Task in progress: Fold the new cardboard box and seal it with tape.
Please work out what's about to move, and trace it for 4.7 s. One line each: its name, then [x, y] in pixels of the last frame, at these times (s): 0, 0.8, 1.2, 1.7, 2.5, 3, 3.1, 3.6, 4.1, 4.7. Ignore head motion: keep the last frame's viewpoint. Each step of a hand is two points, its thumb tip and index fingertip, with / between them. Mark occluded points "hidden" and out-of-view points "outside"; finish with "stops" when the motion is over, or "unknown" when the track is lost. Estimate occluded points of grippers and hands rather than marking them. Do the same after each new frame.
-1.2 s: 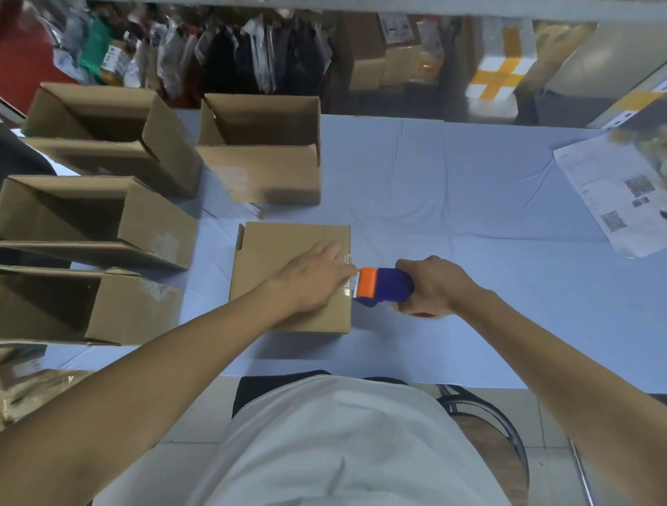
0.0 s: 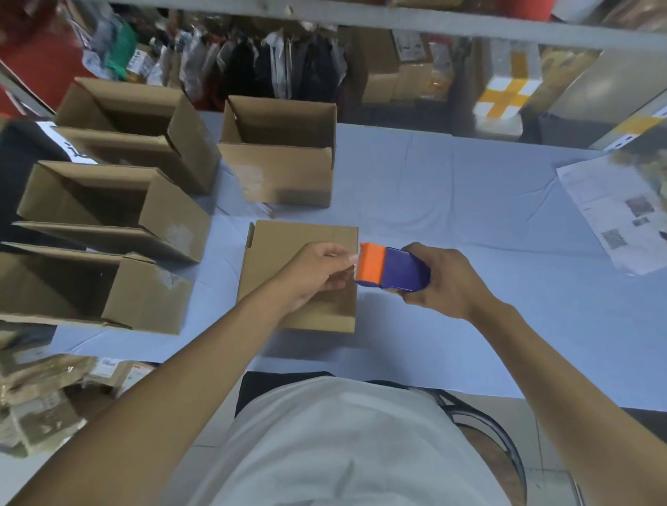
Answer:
closed brown cardboard box: [299, 275] [299, 275] [299, 275] [299, 275] [294, 272] [296, 273] [295, 274] [285, 263] [311, 283] [308, 282]
orange and blue tape dispenser: [394, 269] [396, 267] [432, 282] [432, 271] [388, 261] [412, 247] [415, 262] [374, 286] stops
left hand: [354, 257]/[356, 260] [362, 277]/[373, 266] [323, 268]/[324, 263] [320, 266]/[320, 261] [342, 274]/[351, 274] [350, 283]/[352, 284] [361, 292]/[355, 289] [299, 284]/[303, 257] [318, 248]/[316, 245] [313, 239]/[316, 237]
right hand: [397, 294]/[399, 263] [393, 300]/[394, 260] [428, 308]/[436, 282] [429, 298]/[437, 275] [394, 295]/[394, 275] [407, 274]/[425, 253] [412, 289]/[414, 268] [336, 263]/[321, 244] [325, 234]/[329, 229] [317, 248]/[319, 233]

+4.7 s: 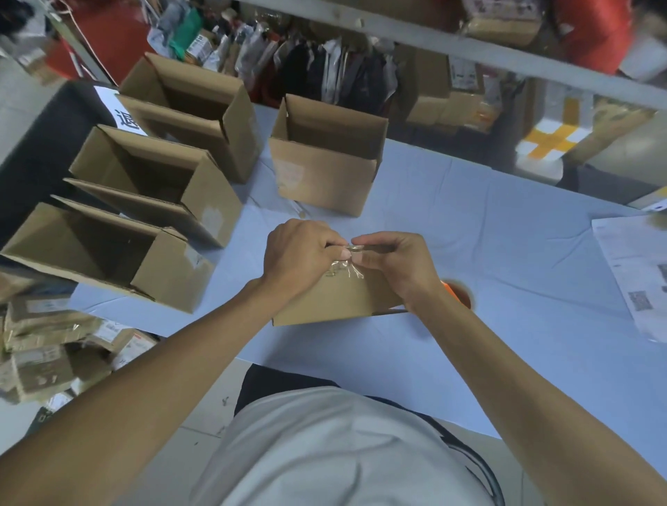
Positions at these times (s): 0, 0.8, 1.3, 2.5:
closed brown cardboard box: [336, 288] [340, 285] [346, 289] [359, 252]
left hand: [347, 246]/[349, 245] [340, 244]/[337, 245] [340, 248]/[344, 244] [350, 281]/[338, 197]
right hand: [350, 256]/[353, 242] [348, 262]/[353, 230] [357, 263]/[360, 226] [419, 223]/[428, 215]

